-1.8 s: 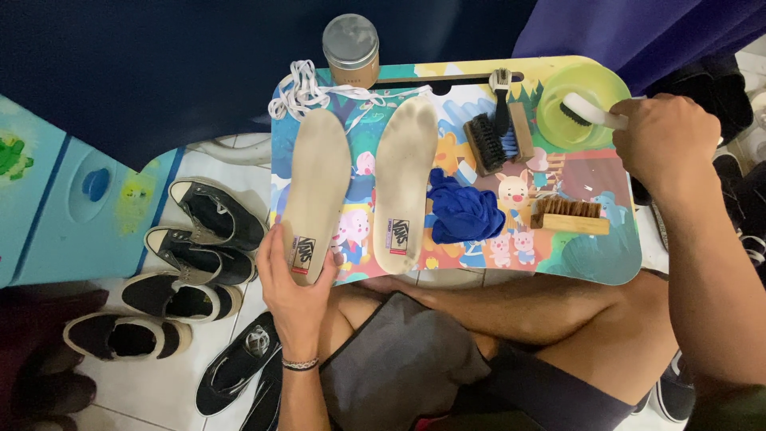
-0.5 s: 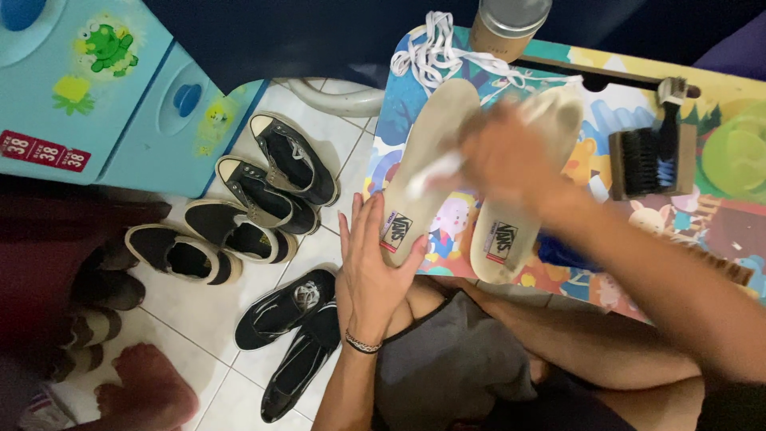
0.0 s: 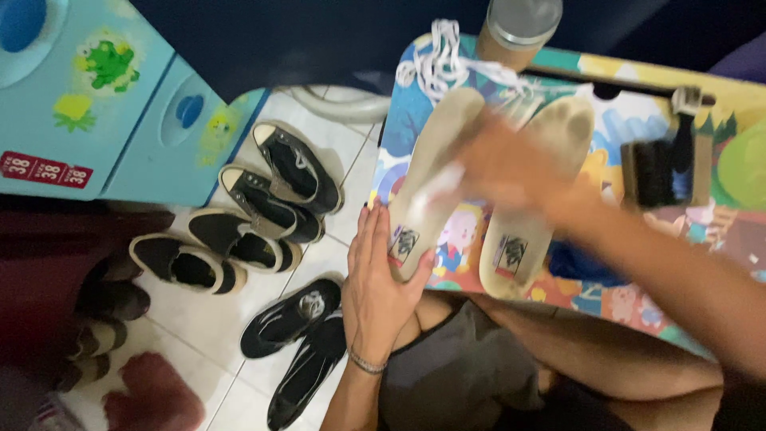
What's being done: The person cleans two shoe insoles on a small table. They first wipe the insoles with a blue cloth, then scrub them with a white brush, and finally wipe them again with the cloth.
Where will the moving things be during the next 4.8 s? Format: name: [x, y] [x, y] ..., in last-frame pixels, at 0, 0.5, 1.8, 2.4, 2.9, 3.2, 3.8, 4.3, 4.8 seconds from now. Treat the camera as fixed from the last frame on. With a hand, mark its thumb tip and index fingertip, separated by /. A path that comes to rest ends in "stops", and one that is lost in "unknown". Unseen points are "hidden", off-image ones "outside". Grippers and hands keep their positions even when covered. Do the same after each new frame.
white brush with dark bristles: [452, 176] [456, 162] [448, 160] [446, 164] [432, 204] [438, 189] [449, 168] [470, 135] [470, 158]
right hand: [428, 201]/[454, 170] [434, 201]/[452, 163] [438, 192]/[448, 153] [439, 193]/[453, 157] [431, 222]/[453, 190] [429, 211]/[448, 181] [438, 193]/[462, 158] [446, 156]/[480, 125] [459, 168]/[484, 151]

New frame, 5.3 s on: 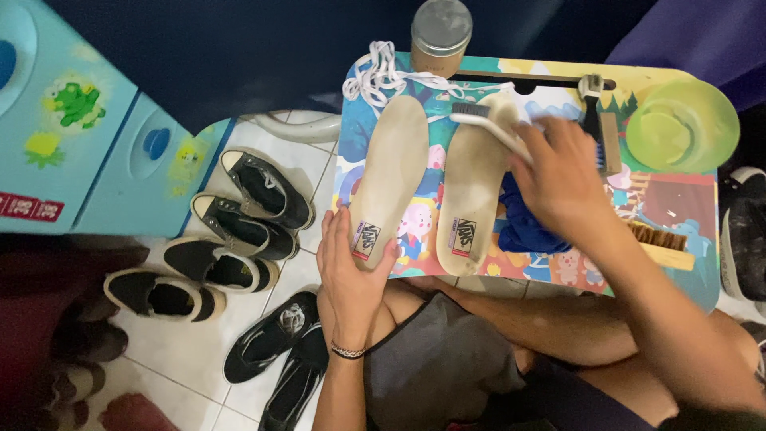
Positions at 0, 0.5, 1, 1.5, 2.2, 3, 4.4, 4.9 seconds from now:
white brush with dark bristles: [500, 133] [499, 151] [499, 151] [499, 151] [499, 151] [499, 151] [499, 151] [492, 144]
blue cloth: [527, 224] [427, 235] [351, 206] [363, 154] [363, 65] [366, 200] [567, 219] [628, 218]
beige Vans insole: [390, 182] [390, 181] [393, 161] [378, 197] [383, 180] [390, 167] [387, 181] [387, 181]
left hand: [395, 244]/[346, 210] [395, 246]/[344, 209] [389, 250]/[341, 208] [394, 247]/[343, 213] [393, 249]/[341, 216] [381, 251]/[340, 216] [316, 382]/[318, 348] [320, 376]/[299, 348]
right hand: [512, 164]/[516, 136] [427, 252]/[423, 211] [362, 212]/[364, 190] [381, 141]/[384, 127] [371, 70]/[368, 25] [369, 242]/[363, 220] [569, 218]/[575, 190] [517, 173]/[522, 158]

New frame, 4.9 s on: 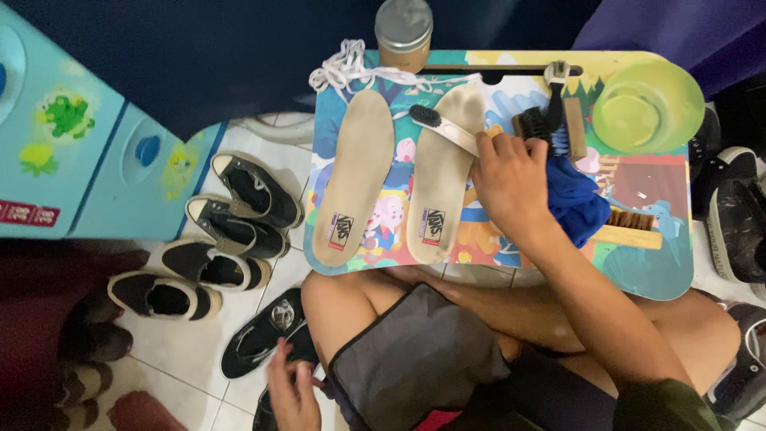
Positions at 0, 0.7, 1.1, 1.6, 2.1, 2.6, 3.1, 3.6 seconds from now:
white brush with dark bristles: [461, 136] [579, 174] [669, 145] [610, 193] [566, 214] [688, 124] [660, 121] [668, 117]
stained beige Vans insole: [443, 175] [445, 166] [452, 163] [468, 170] [468, 170] [461, 169] [450, 180] [443, 191]
left hand: [302, 368]/[282, 342] [481, 226]/[441, 189] [475, 221]/[444, 185] [545, 221]/[541, 179] [573, 241]/[579, 195] [476, 245]/[450, 207] [437, 261]/[432, 224] [453, 263]/[427, 217]
right hand: [481, 162]/[484, 148] [593, 203]/[580, 189] [670, 181]/[660, 167] [640, 205]/[600, 214] [590, 231]/[556, 221] [713, 145]/[704, 114] [684, 138]/[680, 112] [679, 135]/[685, 112]

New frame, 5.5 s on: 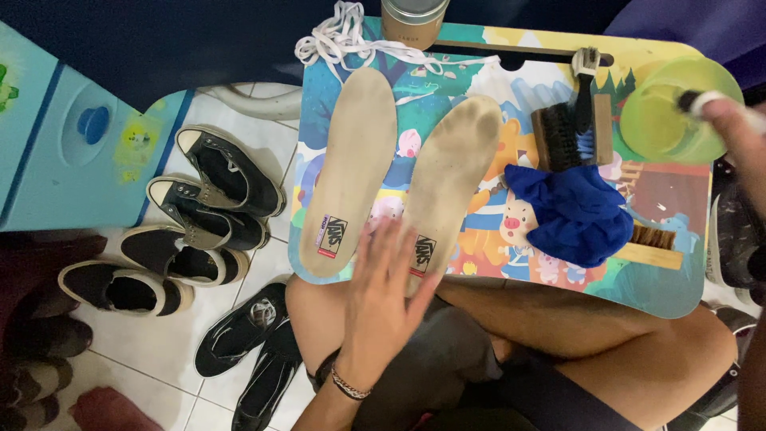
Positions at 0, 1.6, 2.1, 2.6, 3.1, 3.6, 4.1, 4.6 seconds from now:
white brush with dark bristles: [716, 105] [471, 139] [473, 122] [445, 157] [427, 208] [427, 195] [522, 104] [713, 111]
left hand: [439, 273]/[415, 229] [435, 280]/[416, 251] stops
right hand: [695, 112]/[716, 121] [439, 178]/[465, 135] [433, 181]/[497, 154] [430, 198]/[451, 170] [419, 227]/[445, 182] [419, 214]/[456, 170] [482, 148]/[543, 119] [663, 98]/[717, 114]

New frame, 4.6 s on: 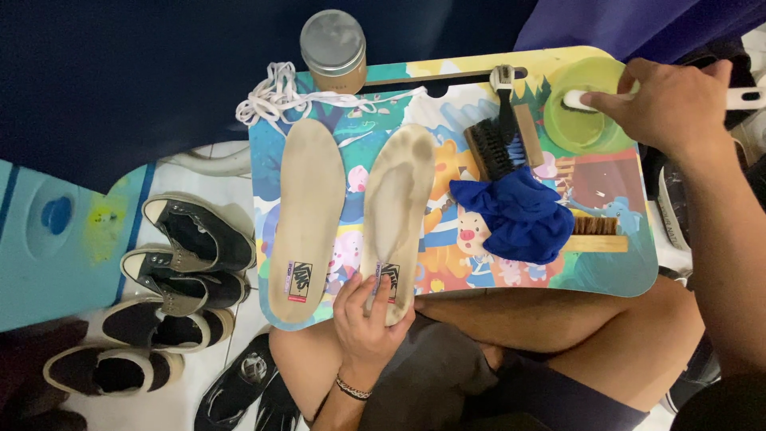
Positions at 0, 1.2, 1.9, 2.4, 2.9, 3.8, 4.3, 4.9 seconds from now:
white brush with dark bristles: [622, 102] [612, 83] [394, 213] [390, 194] [391, 170] [383, 165] [375, 177] [400, 127]
right hand: [577, 98]/[628, 103] [612, 78]/[643, 101] [388, 222]/[411, 195] [377, 207]/[435, 182] [379, 188]/[424, 144] [366, 186]/[390, 151] [358, 195]/[378, 160] [367, 173]/[413, 140]

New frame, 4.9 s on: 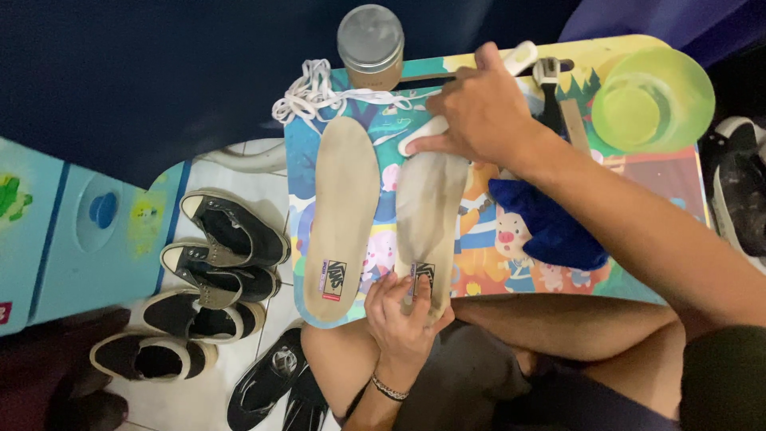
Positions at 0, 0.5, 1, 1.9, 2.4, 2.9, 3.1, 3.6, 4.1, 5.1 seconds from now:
white brush with dark bristles: [438, 127] [430, 136] [420, 164] [460, 132] [439, 234] [460, 195] [443, 188] [435, 212] [439, 173] [448, 216]
right hand: [403, 174]/[451, 140] [409, 177]/[459, 155] [398, 195]/[416, 158] [432, 172]/[467, 145] [439, 237]/[458, 215] [460, 208]/[465, 184] [467, 209]/[433, 172] [483, 206]/[431, 180] [482, 197]/[433, 157] [494, 213]/[435, 184]

